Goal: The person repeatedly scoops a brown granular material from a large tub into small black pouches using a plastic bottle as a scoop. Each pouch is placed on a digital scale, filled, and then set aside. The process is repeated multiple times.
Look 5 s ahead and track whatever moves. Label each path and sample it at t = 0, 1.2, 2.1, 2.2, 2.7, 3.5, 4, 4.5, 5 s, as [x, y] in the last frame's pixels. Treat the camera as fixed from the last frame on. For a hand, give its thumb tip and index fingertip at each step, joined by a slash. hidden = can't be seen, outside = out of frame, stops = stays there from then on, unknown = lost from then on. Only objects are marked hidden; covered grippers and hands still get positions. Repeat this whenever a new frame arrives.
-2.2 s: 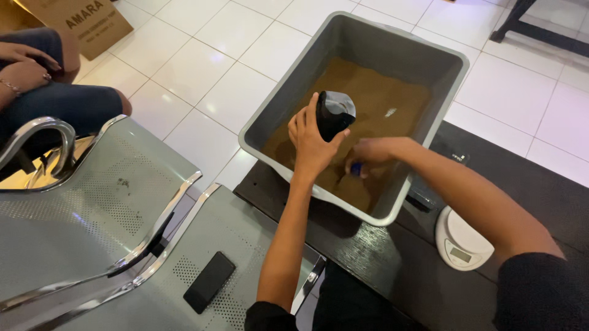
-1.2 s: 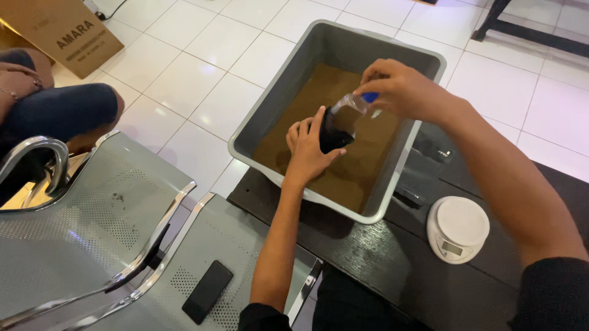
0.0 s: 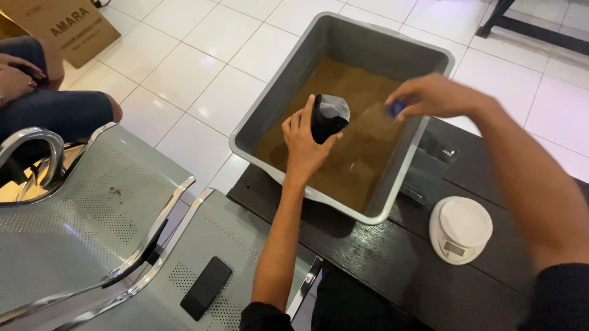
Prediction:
black stand-up pouch: [328, 120] [307, 111] [337, 130] [335, 130] [322, 118] [507, 187] [486, 209] [478, 215] [478, 215]
cut plastic bottle scoop with blue cap: [379, 116] [338, 151] [358, 101] [346, 111] [360, 148] [345, 179] stops
left hand: [341, 136]/[311, 97] [325, 120]/[282, 94] [347, 144]/[325, 102] [347, 145]/[322, 101] [344, 128]/[302, 91] [477, 186]/[479, 174] [462, 209]/[463, 200] [432, 203]/[435, 201] [433, 206]/[436, 202]
right hand: [399, 122]/[388, 104] [344, 159]/[339, 154] [376, 107]/[369, 90] [368, 114]/[356, 102] [374, 150]/[368, 135] [534, 212]/[533, 215] [501, 228]/[504, 228] [525, 238]/[514, 233] [519, 238]/[510, 233]

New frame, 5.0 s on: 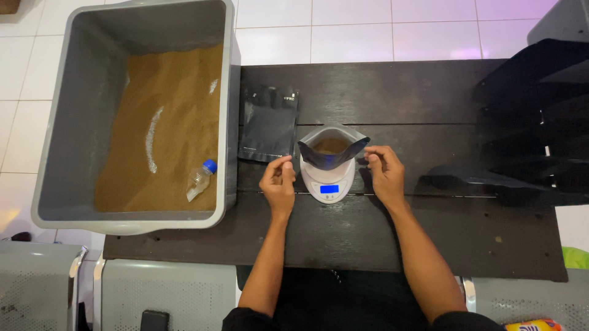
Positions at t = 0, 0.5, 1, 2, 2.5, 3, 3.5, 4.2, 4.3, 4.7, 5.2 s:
black stand-up pouch: [331, 150] [334, 146] [269, 144] [51, 171] [50, 167] [123, 150] [130, 152] [91, 154] [101, 152] [128, 150] [119, 149]
cut plastic bottle scoop with blue cap: [201, 179] [201, 179] [201, 179] [193, 134] [184, 179] [159, 95] [125, 98] [207, 166] [204, 150] [147, 91] [152, 92]
left hand: [288, 163]/[289, 157] [308, 158]/[307, 138] [300, 180]/[196, 119] [78, 168]/outside [70, 168]/outside [136, 170]/[86, 127] [142, 171]/[91, 128] [113, 166]/[34, 140] [123, 168]/[48, 137] [138, 169]/[89, 129] [133, 166]/[77, 130]
right hand: [372, 152]/[366, 150] [351, 152]/[354, 153] [292, 175]/[299, 167] [206, 122]/[188, 108] [194, 177]/[186, 179] [177, 97]/[164, 78] [148, 99]/[119, 84] [216, 174]/[201, 177] [208, 156]/[199, 153] [162, 91]/[145, 75] [160, 96]/[145, 76]

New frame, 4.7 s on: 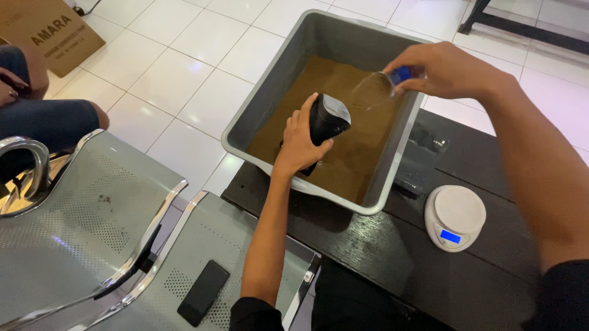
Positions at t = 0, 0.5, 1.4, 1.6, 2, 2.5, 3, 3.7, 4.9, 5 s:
black stand-up pouch: [327, 122] [321, 119] [458, 133] [485, 174] [474, 197] [465, 196] [465, 196] [405, 155] [399, 150] [399, 151]
cut plastic bottle scoop with blue cap: [377, 87] [365, 89] [339, 168] stops
left hand: [330, 140]/[317, 95] [328, 136]/[309, 91] [427, 140]/[436, 131] [471, 175]/[482, 169] [460, 192]/[462, 178] [407, 186]/[416, 182] [447, 197]/[449, 181] [394, 170]/[400, 168] stops
right hand: [398, 92]/[387, 76] [379, 94]/[372, 76] [479, 153]/[480, 153] [498, 191]/[501, 190] [485, 213]/[495, 204] [511, 224]/[502, 219] [481, 222]/[489, 213] [444, 187]/[467, 156] [438, 179]/[463, 135] [438, 179]/[460, 136]

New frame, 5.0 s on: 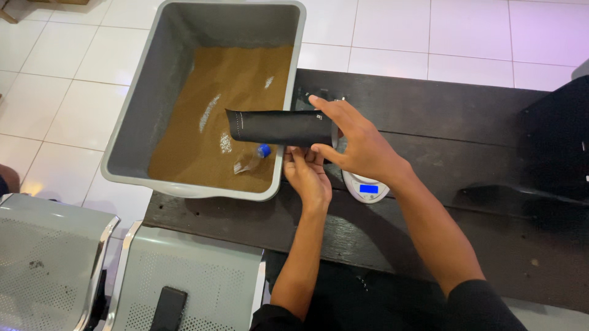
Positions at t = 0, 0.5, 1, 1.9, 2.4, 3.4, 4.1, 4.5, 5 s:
black stand-up pouch: [283, 127] [286, 127] [338, 125] [372, 152] [372, 152] [289, 132] [284, 137] [285, 137] [302, 137]
left hand: [291, 144]/[296, 141] [293, 146]/[294, 140] [317, 142]/[317, 141] [324, 164]/[331, 144] [340, 159]/[337, 145] [306, 156]/[294, 146] [308, 157]/[299, 148] [309, 158]/[300, 149] [298, 160]/[293, 152]
right hand: [314, 147]/[312, 98] [322, 148]/[323, 102] [368, 143]/[368, 139] [413, 165]/[422, 148] [399, 166]/[404, 153] [323, 152]/[324, 115] [315, 153]/[313, 114] [316, 154]/[314, 113] [343, 147]/[338, 143]

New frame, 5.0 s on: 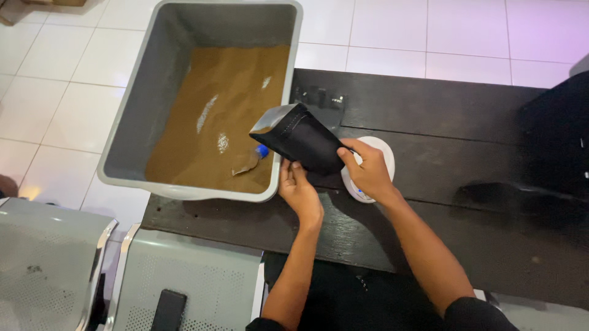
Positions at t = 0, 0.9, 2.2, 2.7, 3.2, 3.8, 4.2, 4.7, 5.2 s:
black stand-up pouch: [300, 139] [376, 151] [376, 150] [320, 153] [284, 138] [301, 135] [358, 134] [377, 151] [377, 151]
left hand: [297, 162]/[291, 154] [330, 158]/[330, 142] [349, 156]/[351, 148] [327, 167]/[325, 156] [310, 155]/[303, 147] [303, 163]/[300, 158] [332, 154]/[334, 150] [342, 157]/[339, 140] [342, 159]/[339, 143]
right hand: [341, 149]/[336, 144] [409, 162]/[410, 149] [393, 160]/[394, 156] [344, 171]/[364, 137] [316, 151]/[318, 107] [333, 160]/[344, 131] [384, 151]/[384, 151] [409, 160]/[408, 147] [406, 160]/[404, 151]

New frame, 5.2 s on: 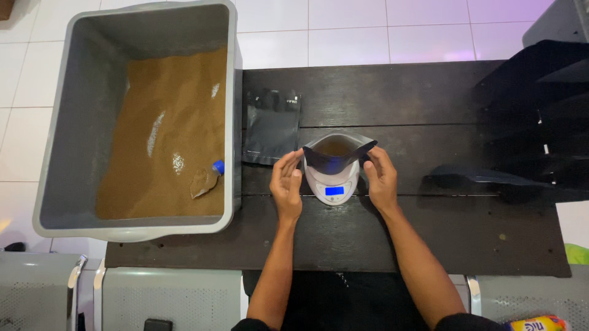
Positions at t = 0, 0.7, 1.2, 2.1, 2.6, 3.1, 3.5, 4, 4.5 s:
black stand-up pouch: [336, 154] [334, 163] [345, 178] [354, 202] [356, 203] [367, 198] [426, 152] [512, 136] [502, 164]
left hand: [298, 169]/[293, 152] [341, 174]/[325, 162] [343, 175]/[333, 167] [357, 189]/[350, 182] [368, 196]/[360, 194] [353, 180]/[361, 167] [390, 137]/[403, 123] [493, 128]/[494, 123] [380, 139]/[381, 122]
right hand: [366, 159]/[363, 149] [345, 159]/[346, 158] [349, 169]/[357, 172] [353, 182]/[356, 180] [359, 189]/[366, 187] [386, 167]/[378, 169] [428, 157]/[480, 113] [469, 233]/[476, 211] [399, 185]/[408, 162]

